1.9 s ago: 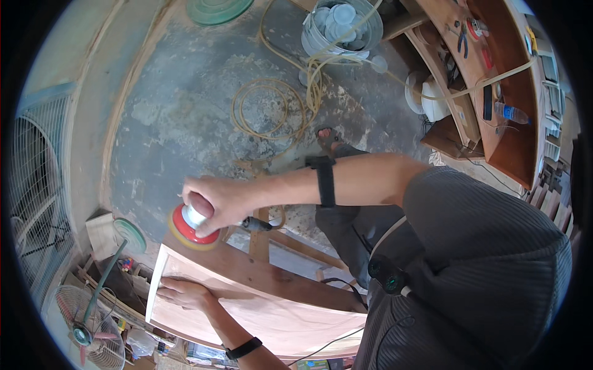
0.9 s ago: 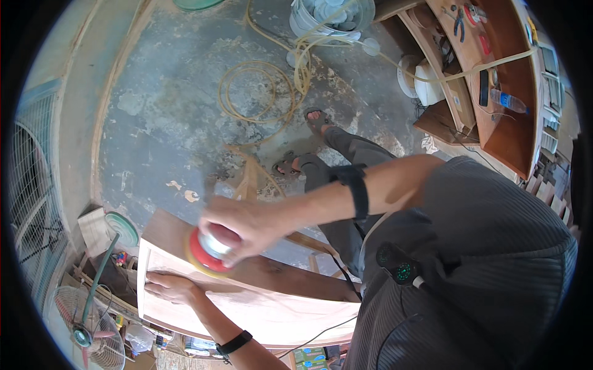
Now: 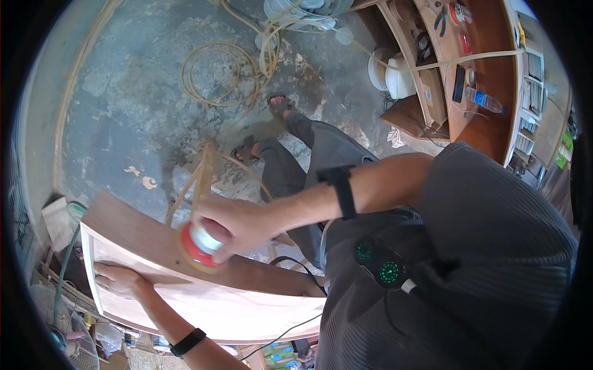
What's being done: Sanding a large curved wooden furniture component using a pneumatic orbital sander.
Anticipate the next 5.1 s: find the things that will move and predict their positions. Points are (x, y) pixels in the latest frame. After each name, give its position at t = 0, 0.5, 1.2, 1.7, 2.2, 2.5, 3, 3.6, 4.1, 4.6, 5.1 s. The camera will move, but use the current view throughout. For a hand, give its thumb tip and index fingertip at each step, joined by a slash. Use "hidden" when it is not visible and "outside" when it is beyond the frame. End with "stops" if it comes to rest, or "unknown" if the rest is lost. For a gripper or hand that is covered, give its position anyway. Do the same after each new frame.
red and silver pneumatic orbital sander: (203, 243) (226, 253) (250, 261) (245, 258) (184, 239) (280, 275) (269, 276) (268, 273) (279, 277) (271, 271) (316, 280)
left hand: (92, 263)/(104, 266) (90, 261)/(100, 266) (144, 264)/(118, 259) (163, 266)/(125, 264) (152, 263)/(120, 257) (151, 262)/(120, 258) (155, 251)/(126, 249) (266, 293)/(240, 289) (279, 292)/(252, 288) (274, 294)/(247, 288) (281, 289)/(270, 297)
right hand: (218, 259)/(199, 225) (244, 270)/(218, 242) (263, 270)/(247, 253) (260, 266)/(243, 252) (209, 254)/(179, 230) (293, 285)/(277, 273) (285, 282)/(273, 270) (281, 277)/(269, 266) (291, 280)/(279, 269) (284, 276)/(265, 260) (326, 286)/(317, 277)

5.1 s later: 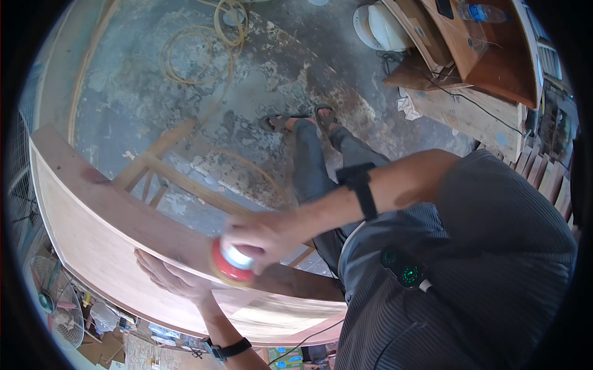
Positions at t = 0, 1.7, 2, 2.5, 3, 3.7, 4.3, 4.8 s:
red and silver pneumatic orbital sander: (236, 257) (207, 239) (287, 272) (276, 261) (267, 260) (269, 266) (265, 268) (285, 275)
left hand: (179, 256)/(147, 252) (171, 257)/(142, 245) (173, 262)/(141, 247) (163, 265)/(136, 246) (185, 263)/(150, 245) (164, 258)/(136, 242) (251, 298)/(225, 293) (251, 296)/(225, 292)
right hand: (259, 273)/(232, 250) (236, 259)/(208, 231) (304, 282)/(282, 266) (292, 270)/(276, 257) (290, 270)/(273, 255) (290, 274)/(277, 259) (287, 275)/(268, 263) (305, 280)/(289, 268)

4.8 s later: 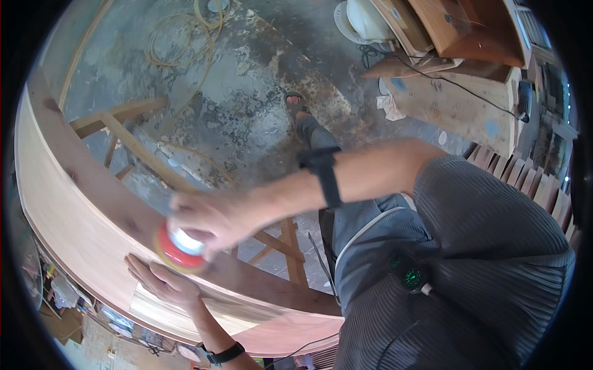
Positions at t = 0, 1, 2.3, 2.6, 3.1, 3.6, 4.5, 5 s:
red and silver pneumatic orbital sander: (183, 243) (211, 245) (222, 262) (229, 268) (255, 273) (306, 284) (323, 304) (280, 281)
right hand: (213, 259)/(184, 232) (236, 261)/(208, 234) (249, 280)/(222, 253) (255, 284)/(226, 258) (278, 287)/(253, 262) (315, 297)/(301, 275) (338, 310)/(329, 301) (294, 288)/(281, 275)

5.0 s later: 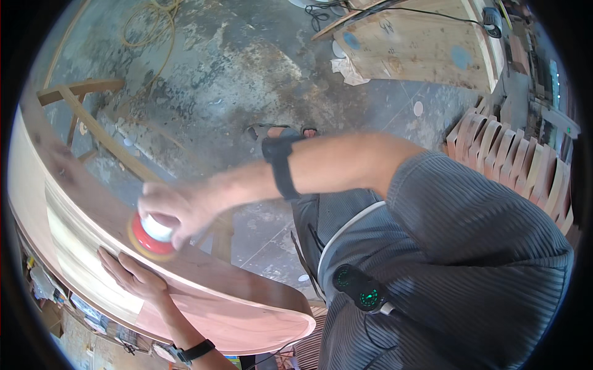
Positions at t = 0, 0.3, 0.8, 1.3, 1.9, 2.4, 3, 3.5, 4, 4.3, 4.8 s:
red and silver pneumatic orbital sander: (156, 231) (207, 251) (178, 227) (232, 271) (261, 289) (241, 276) (287, 290) (284, 291) (279, 282) (258, 275) (267, 275)
right hand: (182, 250)/(153, 221) (228, 269)/(200, 240) (201, 248)/(182, 212) (255, 287)/(227, 262) (282, 299)/(259, 283) (263, 288)/(239, 265) (303, 297)/(283, 285) (299, 298)/(281, 284) (295, 293)/(276, 276) (277, 284)/(257, 267) (281, 284)/(263, 267)

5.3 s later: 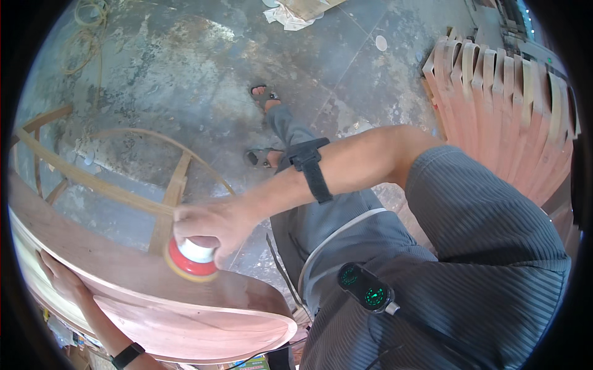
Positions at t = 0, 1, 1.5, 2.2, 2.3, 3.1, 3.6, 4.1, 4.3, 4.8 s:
red and silver pneumatic orbital sander: (194, 254) (238, 277) (220, 255) (163, 256) (183, 263) (213, 267) (257, 280) (180, 261) (237, 278) (214, 272)
right hand: (223, 266)/(187, 244) (269, 288)/(231, 271) (246, 267)/(212, 244) (195, 277)/(161, 237) (209, 281)/(179, 242) (237, 285)/(202, 249) (279, 293)/(252, 272) (212, 276)/(173, 245) (260, 287)/(229, 267) (240, 287)/(210, 255)

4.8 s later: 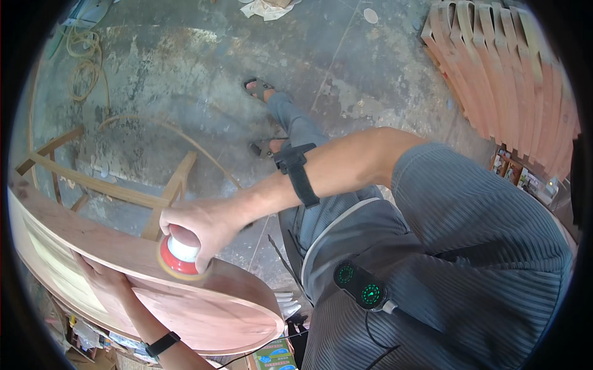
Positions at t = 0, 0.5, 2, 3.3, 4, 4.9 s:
red and silver pneumatic orbital sander: (183, 252) (184, 256) (188, 253) (177, 257) (188, 261) (209, 258)
right hand: (209, 269)/(178, 235) (204, 275)/(177, 239) (192, 271)/(185, 233) (175, 275)/(172, 236) (195, 284)/(182, 242) (227, 279)/(203, 239)

